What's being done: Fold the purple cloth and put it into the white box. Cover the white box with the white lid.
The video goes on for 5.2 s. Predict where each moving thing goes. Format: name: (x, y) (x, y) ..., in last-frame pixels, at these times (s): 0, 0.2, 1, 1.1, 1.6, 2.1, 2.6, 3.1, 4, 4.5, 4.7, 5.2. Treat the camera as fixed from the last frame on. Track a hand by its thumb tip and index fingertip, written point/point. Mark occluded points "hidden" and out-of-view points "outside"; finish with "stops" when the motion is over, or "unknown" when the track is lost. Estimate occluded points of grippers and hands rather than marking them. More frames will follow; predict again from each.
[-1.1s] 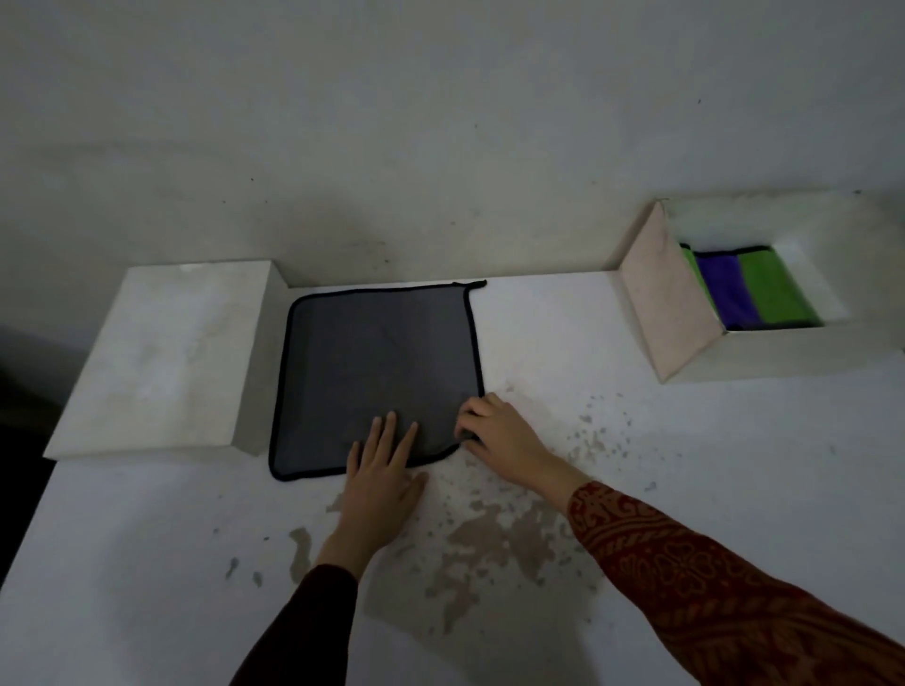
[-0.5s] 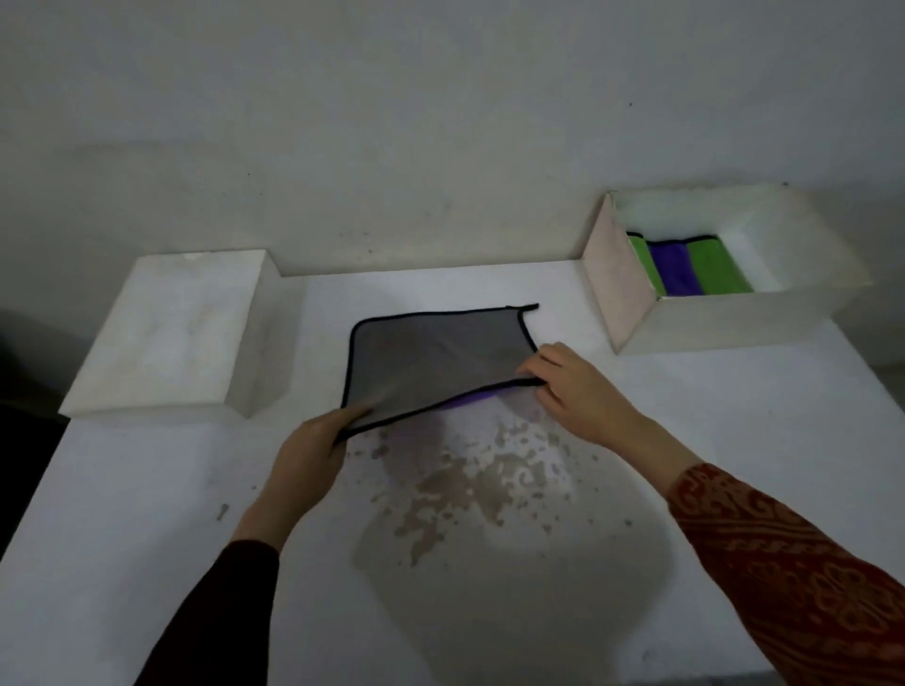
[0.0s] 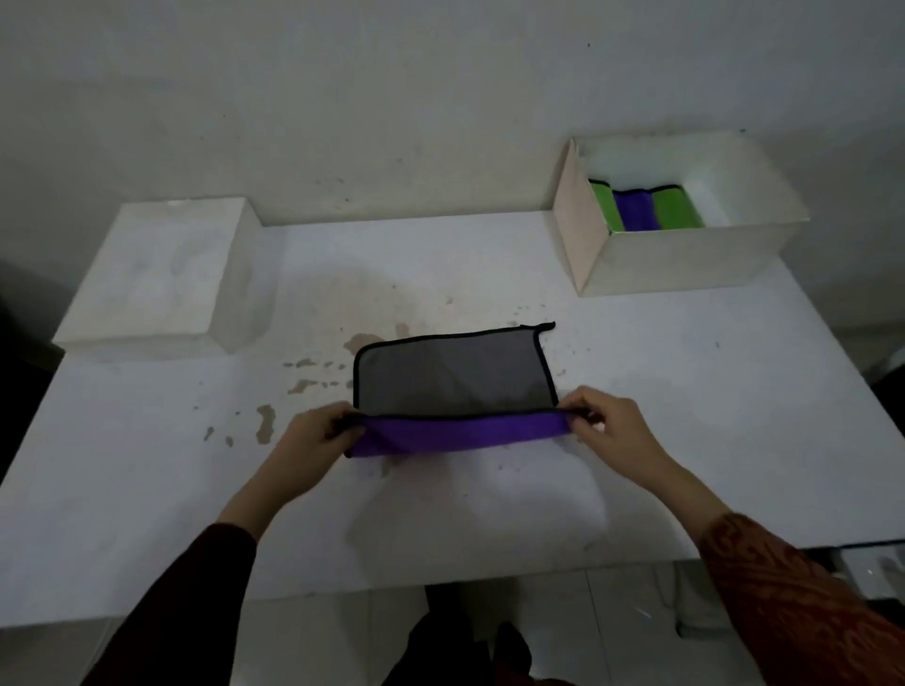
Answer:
purple and grey cloth: (455, 396) (457, 388) (440, 381) (427, 379) (398, 377) (380, 381) (384, 386) (485, 305) (700, 199) (706, 203) stops
left hand: (358, 427)/(367, 433) (353, 377)/(344, 387) (357, 375)/(350, 366) (352, 384)/(350, 373) (363, 373)/(360, 380) (351, 366)/(359, 368) (383, 360)/(366, 363) (462, 270)/(472, 293) (695, 204)/(680, 190) (688, 212)/(680, 198) (675, 206)/(669, 192) (582, 184)/(584, 151)
right hand: (570, 422)/(559, 416) (545, 351)/(551, 352) (502, 351)/(513, 356) (473, 356)/(478, 351) (396, 378)/(397, 365) (384, 400)/(394, 355) (402, 391)/(393, 370) (487, 307)/(489, 264) (720, 208)/(708, 176) (716, 233)/(698, 192) (715, 228)/(700, 188) (602, 192)/(604, 147)

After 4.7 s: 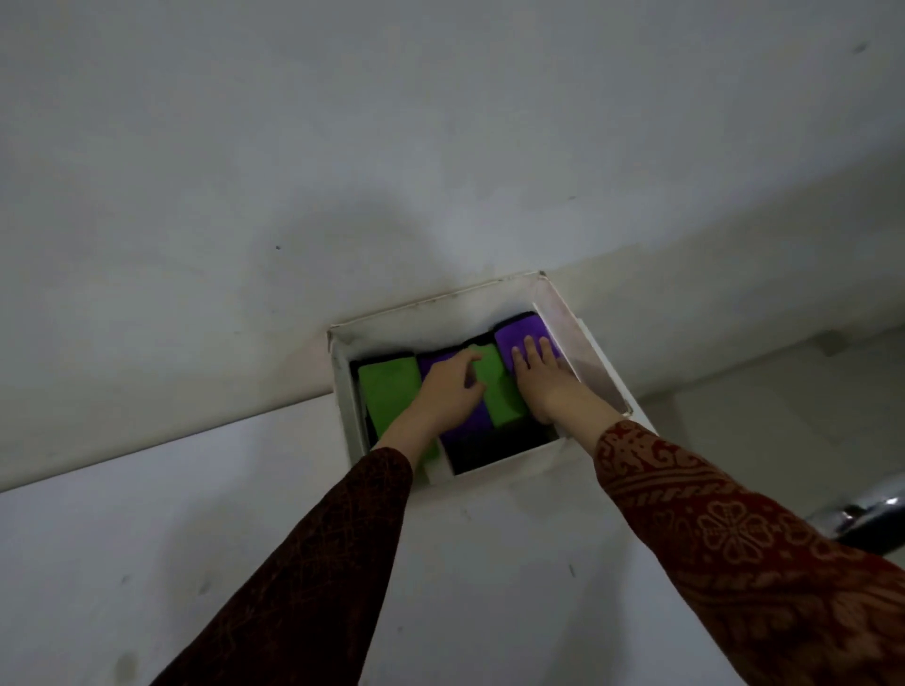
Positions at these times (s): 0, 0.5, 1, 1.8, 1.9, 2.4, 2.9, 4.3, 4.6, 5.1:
white box lid: outside outside outside outside outside outside (29, 592) (366, 432) (428, 362) (459, 343)
left hand: (481, 384)/(477, 357) (290, 459)/(290, 403) outside outside outside outside outside (162, 561)/(125, 489) (265, 429)/(202, 382) (376, 378)/(339, 340)
right hand: (543, 392)/(517, 339) (334, 451)/(327, 380) outside outside outside outside outside (516, 478)/(528, 434) (582, 418)/(607, 395) (581, 361)/(605, 334)

